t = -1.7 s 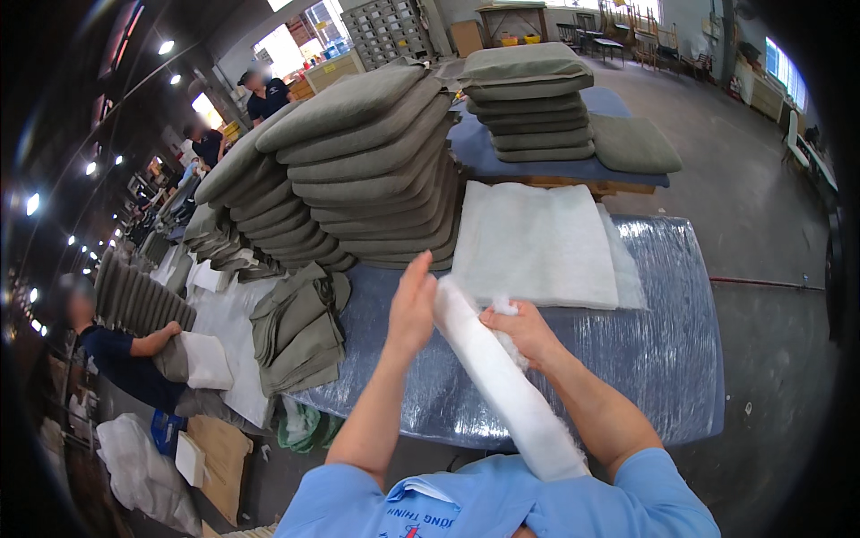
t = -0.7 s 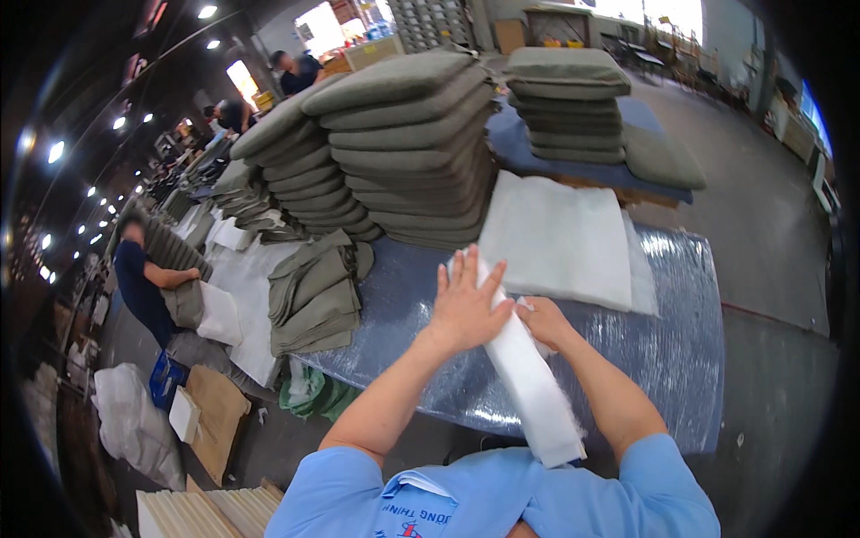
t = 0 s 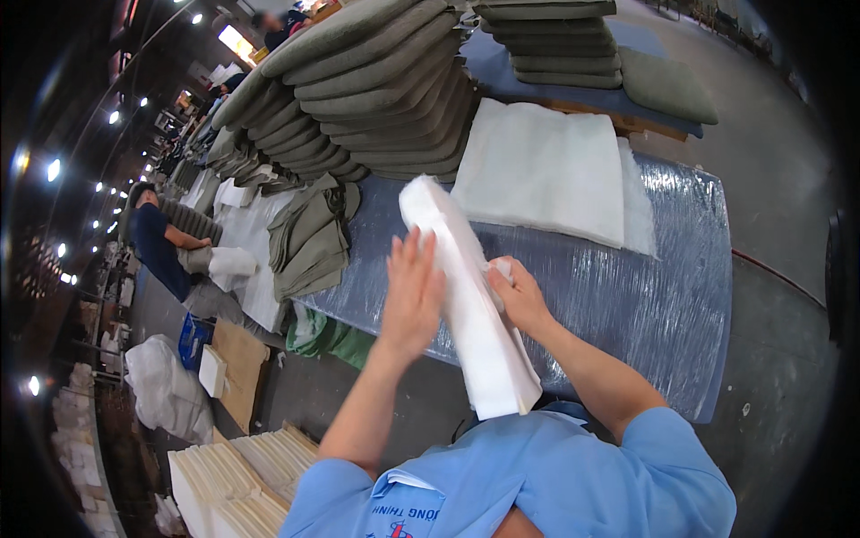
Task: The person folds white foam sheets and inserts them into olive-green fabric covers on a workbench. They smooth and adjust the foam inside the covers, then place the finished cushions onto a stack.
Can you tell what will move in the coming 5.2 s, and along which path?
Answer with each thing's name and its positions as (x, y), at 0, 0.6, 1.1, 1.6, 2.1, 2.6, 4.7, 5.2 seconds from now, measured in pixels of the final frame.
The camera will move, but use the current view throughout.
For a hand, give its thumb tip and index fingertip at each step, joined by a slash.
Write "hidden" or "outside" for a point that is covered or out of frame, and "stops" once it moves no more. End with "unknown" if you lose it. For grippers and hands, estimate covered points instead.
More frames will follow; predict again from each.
white foam cushion wrapped in batting: (473, 307) (477, 292) (464, 292) (469, 290) (500, 277) (474, 301) (451, 300) (445, 301)
scrap of white batting: (500, 274) (524, 305) (505, 328) (510, 284) (515, 212) (448, 207) (464, 231) (431, 220)
left hand: (438, 275)/(428, 234) (512, 361)/(478, 306) (532, 389)/(478, 325) (548, 390)/(525, 325) (429, 186)/(427, 162) (438, 200)/(445, 203) (383, 201)/(395, 180) (383, 219)/(410, 208)
right hand: (488, 272)/(488, 270) (508, 312)/(505, 321) (492, 331)/(496, 331) (495, 282)/(494, 276) (501, 224)/(497, 226) (439, 211)/(453, 214) (446, 233)/(454, 242) (419, 216)/(431, 227)

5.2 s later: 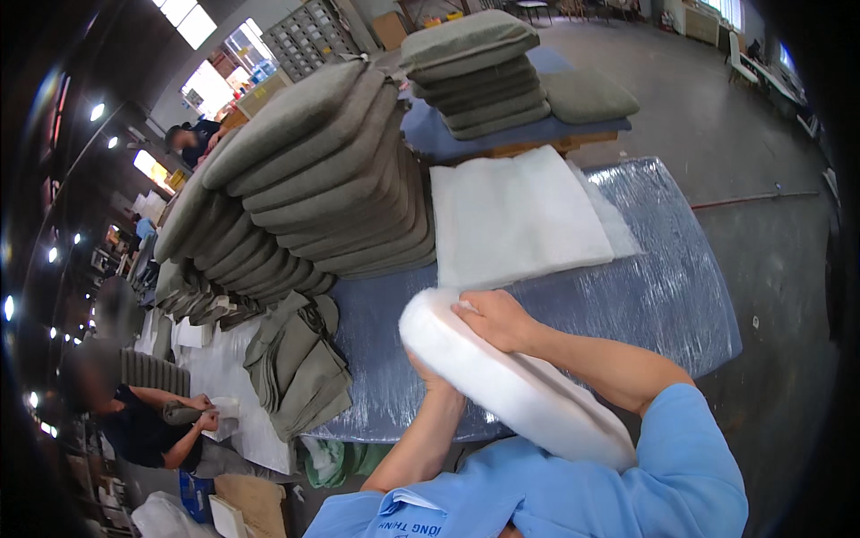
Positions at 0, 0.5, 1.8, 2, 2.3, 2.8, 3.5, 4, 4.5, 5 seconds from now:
white foam cushion wrapped in batting: (511, 379) (449, 332) (462, 336) (460, 333) (455, 338) (458, 337) stops
scrap of white batting: (466, 305) (462, 320) hidden hidden hidden hidden (483, 368) (497, 385) (510, 403) (497, 369)
left hand: (410, 321)/(431, 300) (437, 344)/(445, 319) (473, 364)/(443, 331) (472, 366)/(446, 333) (467, 371)/(441, 337) (472, 368)/(445, 333) (464, 367)/(435, 338) (484, 396)/(451, 370) (483, 395)/(458, 370) (481, 385)/(453, 358)
right hand: (456, 305)/(465, 312) (456, 328)/(458, 329) (481, 327)/(483, 332) (463, 346)/(469, 349) (480, 330)/(484, 335) (489, 335)/(493, 337) (477, 373)/(477, 370) (493, 389)/(498, 385) (502, 406)/(500, 399) (497, 375)/(499, 360)

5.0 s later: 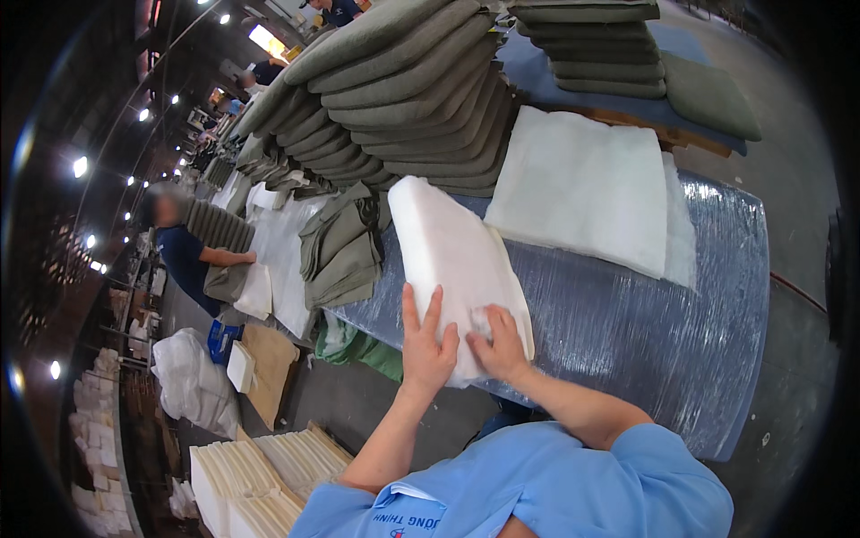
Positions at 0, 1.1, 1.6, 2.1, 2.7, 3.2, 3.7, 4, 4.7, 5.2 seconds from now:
white foam cushion wrapped in batting: (461, 276) (437, 295) (433, 298) (431, 299) (434, 299) (435, 295) (443, 296) (460, 287) (540, 252) (554, 263)
scrap of white batting: (480, 320) hidden hidden (426, 266) (449, 274) (442, 278) (571, 304) (576, 320) (587, 355) (595, 384)
left hand: (452, 327)/(437, 291) (379, 265)/(381, 260) (380, 271)/(377, 265) (382, 277)/(379, 269) (380, 272)/(376, 266) (382, 264)/(379, 260) (399, 250)/(389, 248) (436, 236)/(404, 218) (448, 180)/(454, 187) (473, 183)/(477, 203)
right hand: (475, 326)/(486, 313) (431, 251)/(441, 252) (436, 238)/(439, 230) (422, 265)/(423, 257) (445, 278)/(444, 269) (435, 282)/(436, 274) (562, 291)/(566, 285) (501, 388)/(515, 338) (549, 357)/(557, 339) (586, 365)/(599, 343)

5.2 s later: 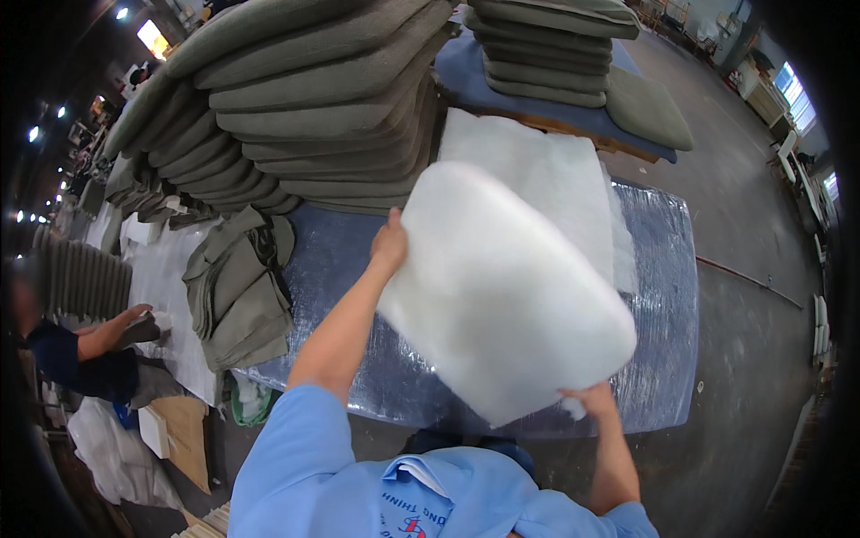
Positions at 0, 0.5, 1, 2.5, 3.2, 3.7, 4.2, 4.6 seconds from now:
white foam cushion wrapped in batting: (504, 293) (489, 374) (477, 361) stops
scrap of white batting: (572, 406) (600, 377) (515, 426) (251, 406) hidden hidden hidden hidden
left hand: (396, 206)/(394, 226) (382, 358)/(383, 367) (495, 423)/(517, 409) (255, 431)/(261, 424) (250, 439)/(251, 435) (293, 497)/(290, 486) (298, 518)/(301, 515) (279, 497)/(280, 493)
right hand: (560, 392)/(565, 367) (579, 367)/(574, 357) (503, 424)/(505, 417) (255, 408)/(249, 398) (287, 430)/(286, 427) (274, 436)/(278, 426) (265, 372)/(262, 359) (219, 294)/(194, 287)

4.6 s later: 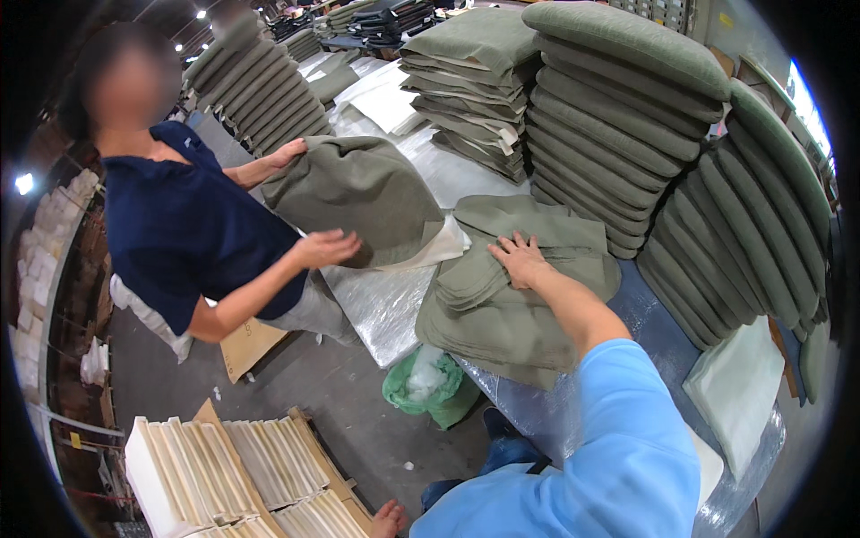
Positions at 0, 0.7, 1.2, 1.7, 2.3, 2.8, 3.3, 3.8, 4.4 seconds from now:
olive-green fabric cover: (521, 266) (523, 282) (516, 272) (519, 326) (624, 249) (617, 334) (577, 420) (568, 529) outside
left hand: (399, 498)/(393, 489) (407, 503)/(404, 497) (425, 514)/(421, 508) (401, 480)/(397, 473) (439, 482)/(436, 473) (521, 476)/(514, 415) (510, 487)/(525, 479) outside outside
right hand: (521, 277)/(490, 242) (506, 359)/(496, 340) (523, 276)/(520, 270) (524, 392)/(515, 389) (697, 197)/(686, 196) (696, 335)/(692, 322) (663, 527)/(659, 523) outside unknown

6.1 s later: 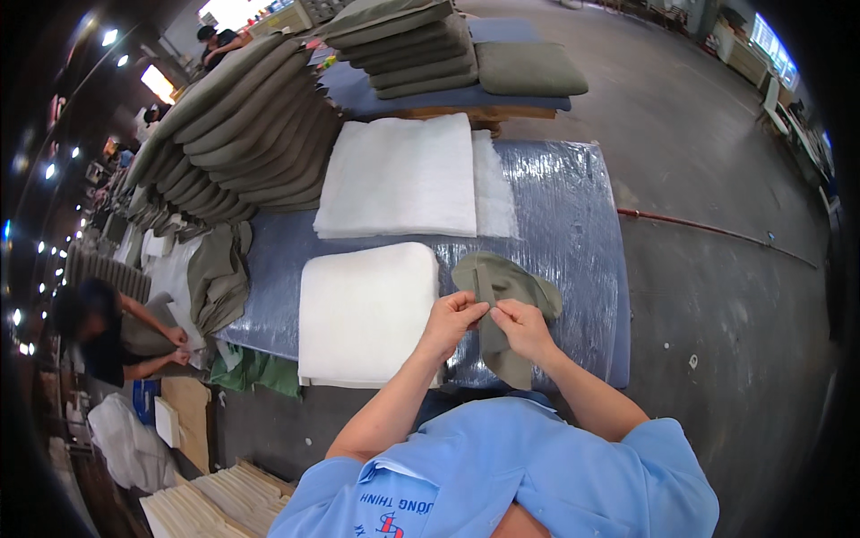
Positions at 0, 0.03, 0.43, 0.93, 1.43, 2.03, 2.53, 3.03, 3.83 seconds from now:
olive-green fabric cover: (505, 309) (504, 308) (504, 306) (533, 269) (564, 296) (548, 288) (515, 342) (479, 395) (384, 395)
left hand: (486, 301)/(482, 304) (486, 302)/(480, 306) (472, 301)/(464, 314) (488, 212)/(486, 229) (684, 363)/(664, 359) (498, 295)/(479, 273) (466, 384)/(465, 370) (365, 511)/(353, 503) (465, 523)/(387, 490)
right hand: (490, 313)/(494, 311) (489, 313)/(493, 313) (481, 314)/(479, 319) (597, 201)/(596, 193) (551, 285)/(545, 281) (552, 276)/(546, 274) (491, 315)/(484, 313) (440, 382)/(432, 377) (366, 389)/(358, 381)

